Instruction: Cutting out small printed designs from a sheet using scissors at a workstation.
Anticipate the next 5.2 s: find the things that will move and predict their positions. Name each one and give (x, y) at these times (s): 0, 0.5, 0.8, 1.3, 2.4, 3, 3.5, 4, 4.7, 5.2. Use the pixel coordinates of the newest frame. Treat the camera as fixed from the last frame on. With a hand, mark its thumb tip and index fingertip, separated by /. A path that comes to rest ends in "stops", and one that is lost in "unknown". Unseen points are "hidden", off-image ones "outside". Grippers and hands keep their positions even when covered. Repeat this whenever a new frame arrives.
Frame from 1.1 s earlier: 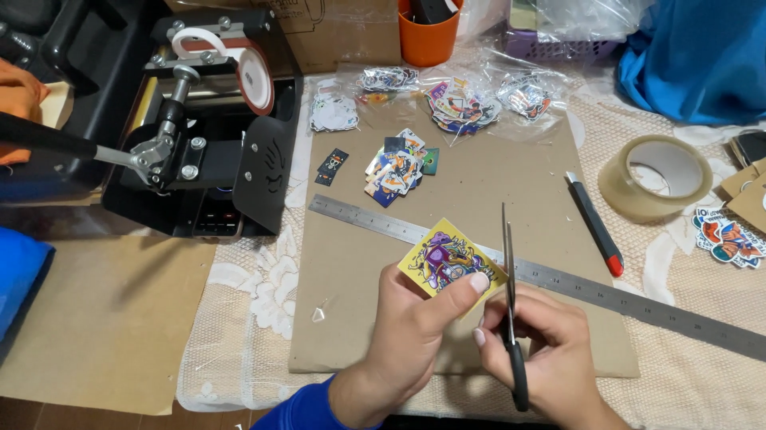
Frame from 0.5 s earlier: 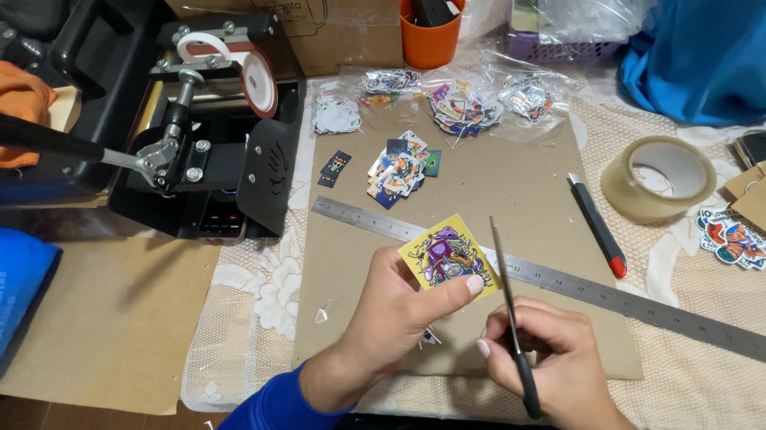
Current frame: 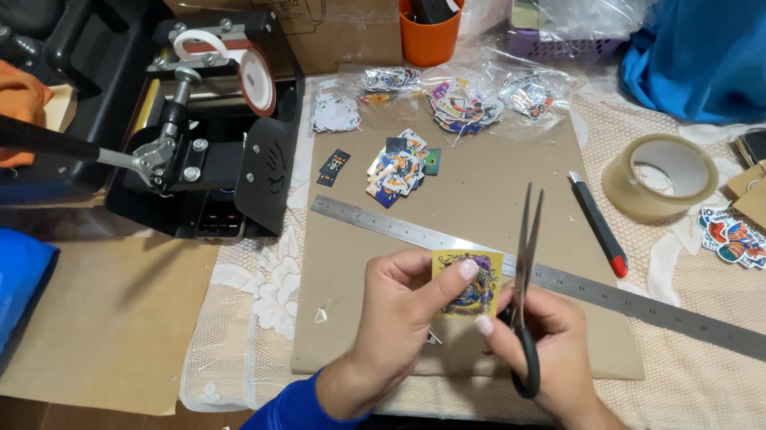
yellow sticker with purple design: (466, 283) (477, 304) (478, 304) (465, 306) (459, 272) (466, 293) (470, 296) (456, 292) (460, 284) (465, 305)
black-handled scissors: (519, 299) (514, 305) (514, 305) (515, 318) (531, 287) (510, 308) (513, 309) (514, 327) (549, 281) (502, 310)
left hand: (474, 267)/(479, 269) (486, 279)/(482, 289) (486, 280)/(479, 294) (479, 289)/(476, 292) (471, 260)/(478, 257) (478, 276)/(476, 276) (481, 278)/(474, 282) (475, 280)/(479, 276) (477, 282)/(474, 279) (476, 283)/(463, 293)
right hand: (479, 321)/(493, 324) (478, 352)/(477, 305) (473, 348)/(478, 307) (476, 366)/(488, 337) (481, 314)/(500, 298) (472, 353)/(474, 311) (470, 350)/(477, 301) (474, 376)/(496, 353) (493, 305)/(516, 302) (475, 357)/(463, 309)

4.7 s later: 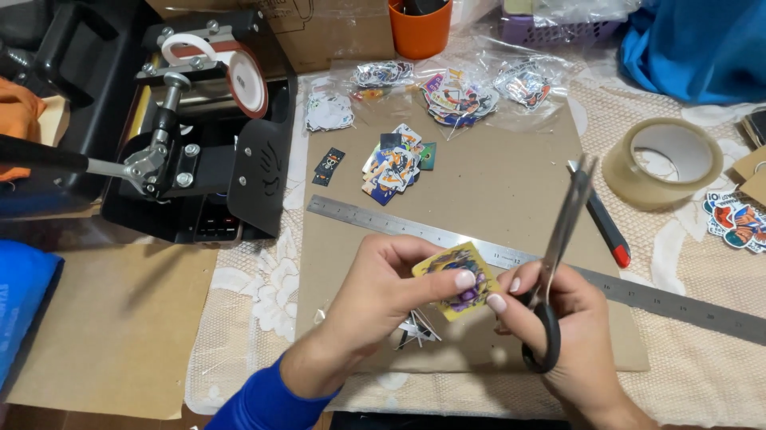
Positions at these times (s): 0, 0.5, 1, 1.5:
yellow sticker with purple design: (456, 281) (461, 302) (467, 305) (460, 304)
black-handled scissors: (547, 275) (499, 306) (505, 307) (506, 313)
left hand: (471, 279)/(469, 276) (471, 280)/(459, 290) (478, 282)/(468, 289) (474, 284)/(463, 284)
right hand: (491, 300)/(514, 297) (471, 355)/(460, 305) (469, 357)/(465, 299) (467, 363)/(487, 341)

